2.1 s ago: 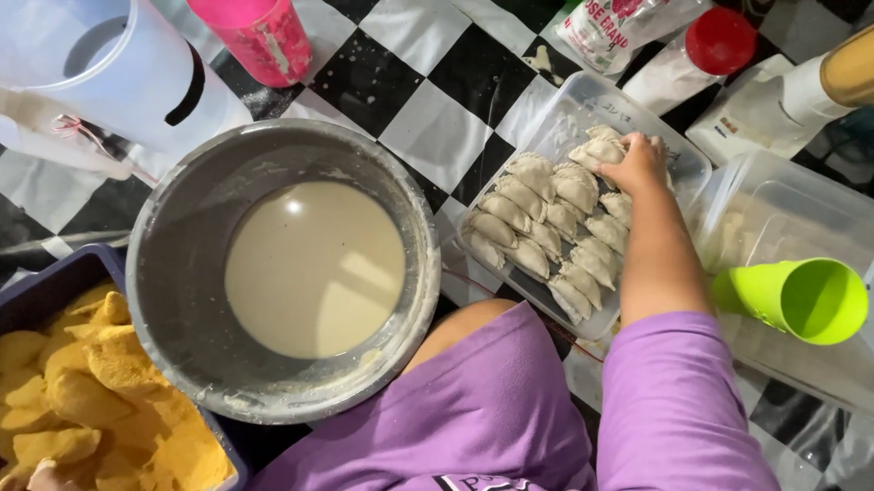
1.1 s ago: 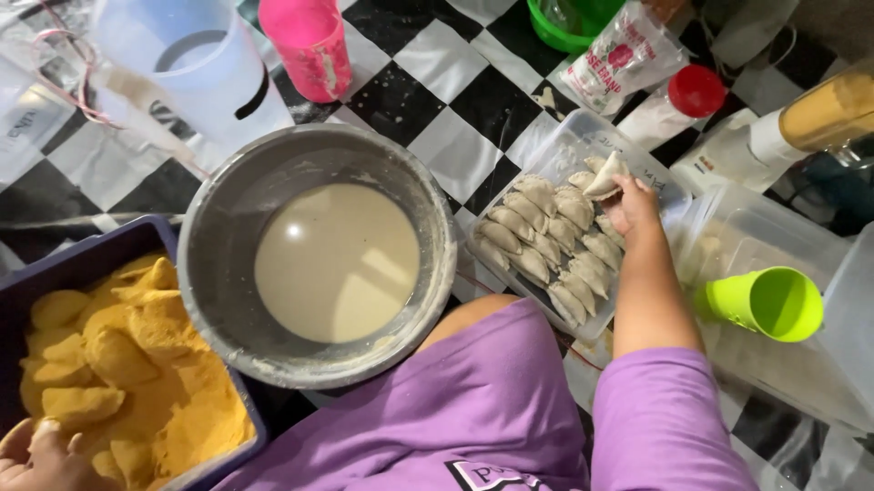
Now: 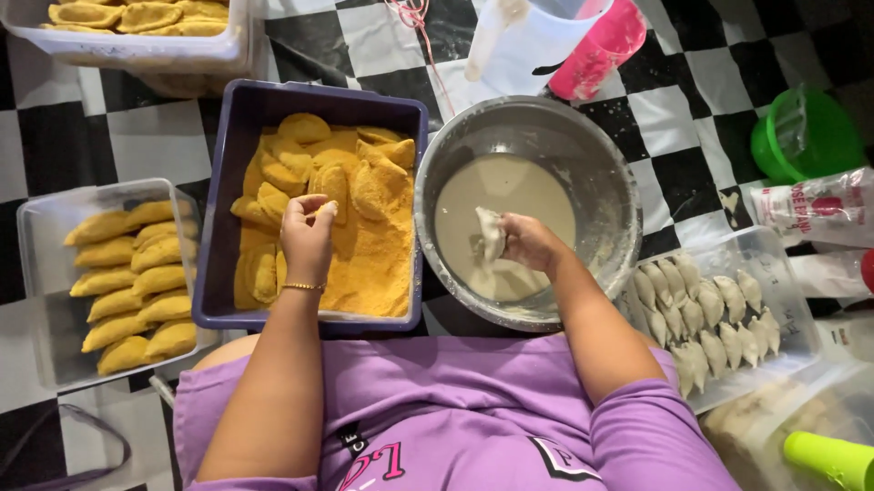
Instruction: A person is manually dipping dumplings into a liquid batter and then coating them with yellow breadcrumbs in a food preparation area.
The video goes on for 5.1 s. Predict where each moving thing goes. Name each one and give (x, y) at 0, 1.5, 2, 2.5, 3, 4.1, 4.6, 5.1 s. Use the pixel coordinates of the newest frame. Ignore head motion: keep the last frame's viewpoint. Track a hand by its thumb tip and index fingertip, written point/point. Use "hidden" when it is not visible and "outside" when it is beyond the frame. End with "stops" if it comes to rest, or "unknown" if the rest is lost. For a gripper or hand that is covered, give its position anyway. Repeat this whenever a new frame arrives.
crescent dumpling: (489, 235) (526, 216) (539, 224) (387, 252) (343, 243) (318, 268) (309, 258) (329, 263)
left hand: (338, 206)/(328, 202) (346, 210)/(338, 205) (380, 243)/(364, 232) (378, 263)/(355, 267) (361, 271)/(346, 246) (287, 240)/(288, 270) (280, 223)/(301, 235) (342, 286)/(341, 262)
right hand: (499, 222)/(490, 218) (541, 188)/(525, 204) (553, 194)/(540, 194) (409, 256)/(407, 243) (586, 240)/(586, 233) (741, 299)/(748, 297) unknown

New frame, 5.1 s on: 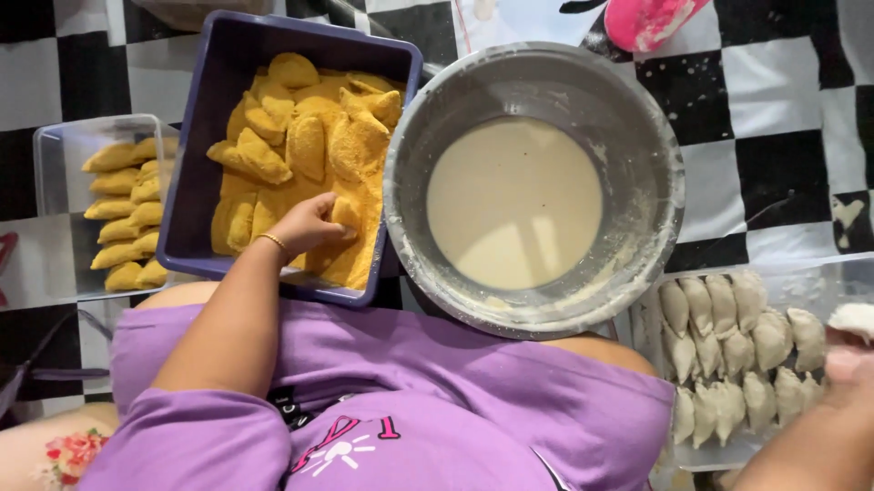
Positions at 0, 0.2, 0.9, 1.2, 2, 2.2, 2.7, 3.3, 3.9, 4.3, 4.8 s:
crescent dumpling: (343, 215) (347, 214) (277, 132) (285, 119) stops
crescent dumpling: (852, 321) (801, 251) (505, 206) (486, 207) (525, 200) (511, 192) (497, 184) (502, 179) (510, 199) (531, 198) (552, 200)
left hand: (345, 241)/(349, 217) (348, 234)/(351, 215) (296, 140)/(260, 121) (297, 136)/(280, 128) (319, 140)/(309, 133) (319, 132)/(310, 126) (318, 128)/(311, 124) (325, 141)/(319, 135) (328, 142)/(323, 137) (335, 146)/(329, 140) (343, 151)/(337, 145)
right hand: (866, 311)/(849, 302) (795, 253)/(791, 253) (517, 212)/(528, 193) (516, 183)/(504, 172) (536, 200)/(549, 185) (528, 193)/(535, 189) (515, 163)/(520, 152) (505, 198)/(513, 166) (530, 166)/(527, 176) (567, 157)/(550, 168) (601, 151)/(558, 154)

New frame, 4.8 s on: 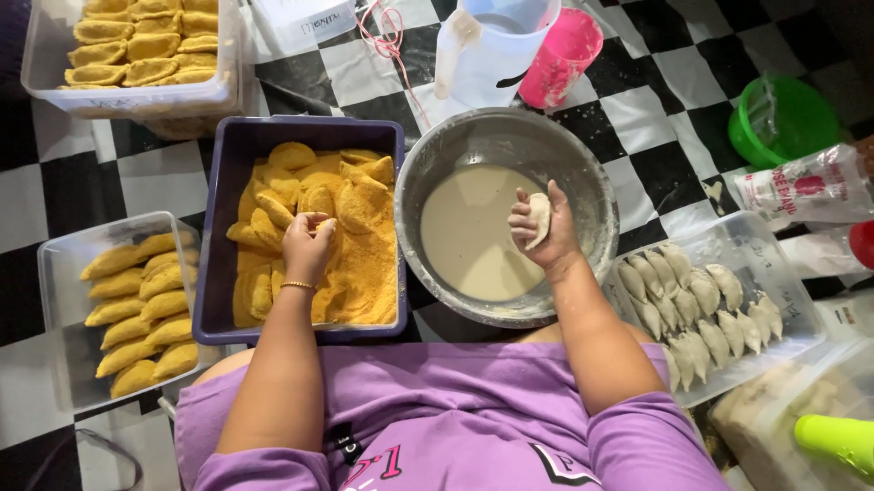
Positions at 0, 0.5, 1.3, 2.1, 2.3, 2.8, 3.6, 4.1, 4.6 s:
crescent dumpling: (538, 220) (523, 220) (497, 221) (356, 267) (361, 266) (365, 265) (365, 265) (376, 271) (363, 266)
left hand: (336, 224)/(327, 221) (340, 226)/(330, 223) (368, 264)/(342, 246) (349, 243)/(349, 264) (378, 256)/(368, 259) (346, 239)/(323, 250) (350, 249)/(325, 250) (390, 288)/(371, 274) (343, 244)/(325, 261)
right hand: (552, 182)/(521, 190) (519, 213)/(513, 197) (511, 212)/(493, 192) (384, 240)/(379, 239) (420, 218)/(419, 216) (525, 244)/(524, 239) (515, 249)/(511, 241) (512, 252)/(508, 242) (506, 251)/(503, 240)

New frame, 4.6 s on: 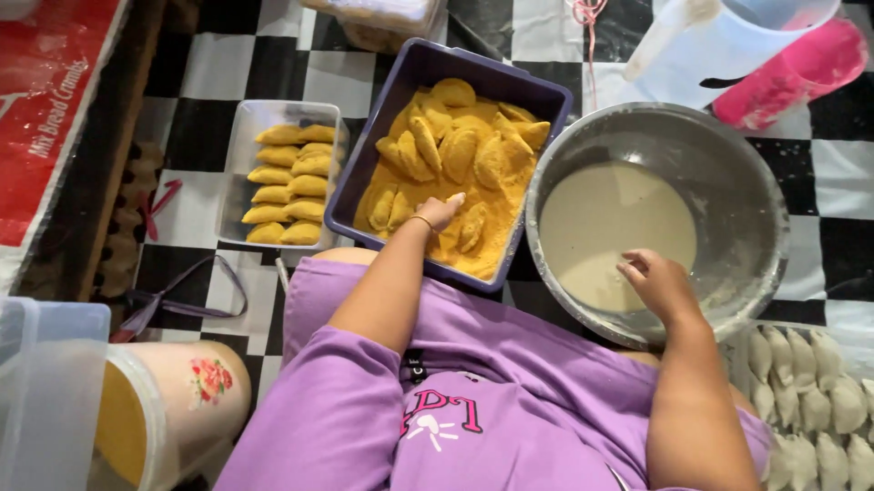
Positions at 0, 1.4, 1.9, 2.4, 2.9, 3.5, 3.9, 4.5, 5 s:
crescent dumpling: (472, 226) (460, 180) (445, 161) (280, 107) (306, 133) (304, 140) stops
crumb-coated crescent dumpling: (411, 155) (411, 155) (411, 155) (411, 155) (411, 155) (411, 155) (421, 126) (362, 91) (302, 112)
left hand: (465, 199)/(441, 209) (464, 187)/(461, 180) (445, 168)/(428, 140) (274, 106)/(266, 98) (296, 129)/(287, 120) (393, 105)/(384, 118) (419, 136)/(416, 127) (355, 98)/(348, 73) (288, 107)/(279, 101)

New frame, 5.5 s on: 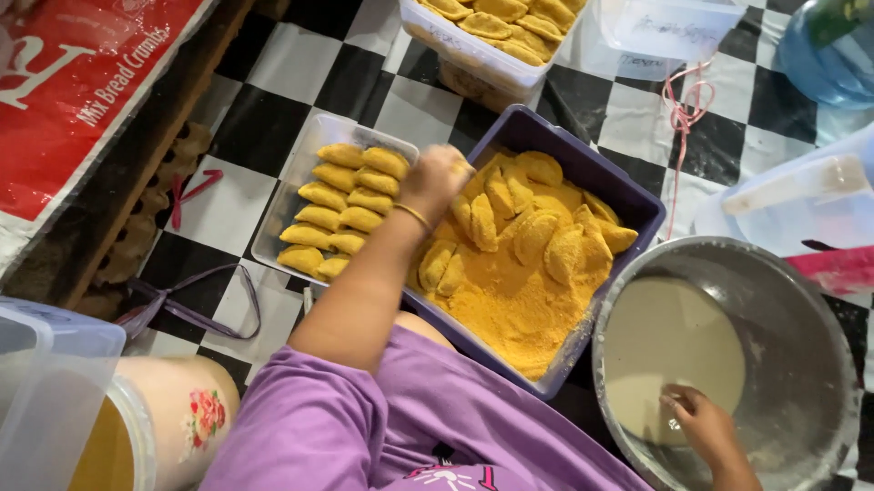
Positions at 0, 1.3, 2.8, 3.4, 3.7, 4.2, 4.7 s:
crescent dumpling: (483, 222) (494, 238) (304, 194) (316, 255) stops
crumb-coated crescent dumpling: (452, 274) (452, 274) (452, 274) (469, 239) (495, 251) (523, 280) (538, 297)
left hand: (457, 168)/(455, 168) (496, 255)/(485, 227) (348, 208)/(346, 211) (465, 233)/(463, 225) (495, 281)/(506, 254) (540, 284)/(532, 268) (550, 303)/(537, 284)
right hand: (668, 404)/(671, 394) (669, 415)/(672, 398) (665, 404)/(667, 393) (667, 408)/(668, 393) (663, 410)/(667, 399) (655, 414)/(667, 394) (674, 395)/(691, 361)

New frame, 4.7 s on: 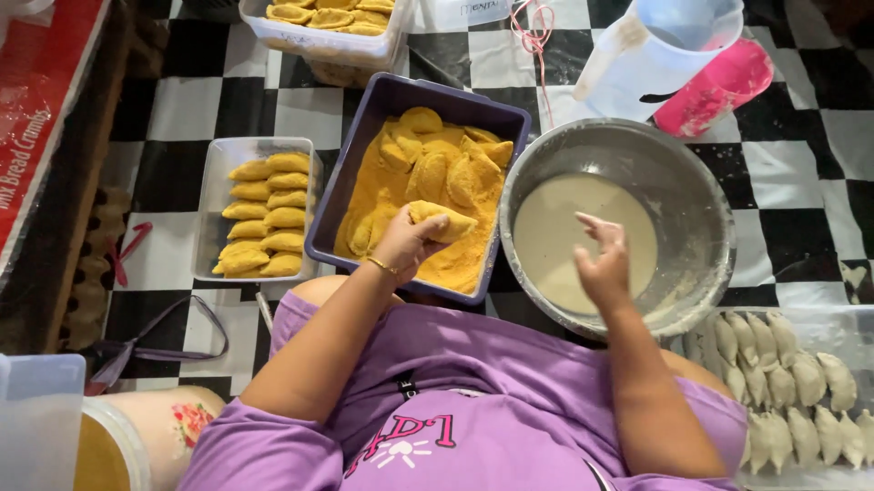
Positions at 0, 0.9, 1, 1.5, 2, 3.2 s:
crumb-coated crescent dumpling: (441, 221) (439, 220) (433, 216) (437, 230) (425, 215) (215, 215)
left hand: (444, 218)/(432, 209) (452, 226)/(434, 213) (446, 221)/(434, 215) (443, 227)/(430, 219) (437, 238)/(423, 210) (231, 231)/(235, 217)
right hand: (577, 253)/(578, 218) (542, 260)/(532, 216) (557, 258)/(552, 212) (580, 255)/(582, 216) (572, 258)/(576, 233) (568, 262)/(570, 243)

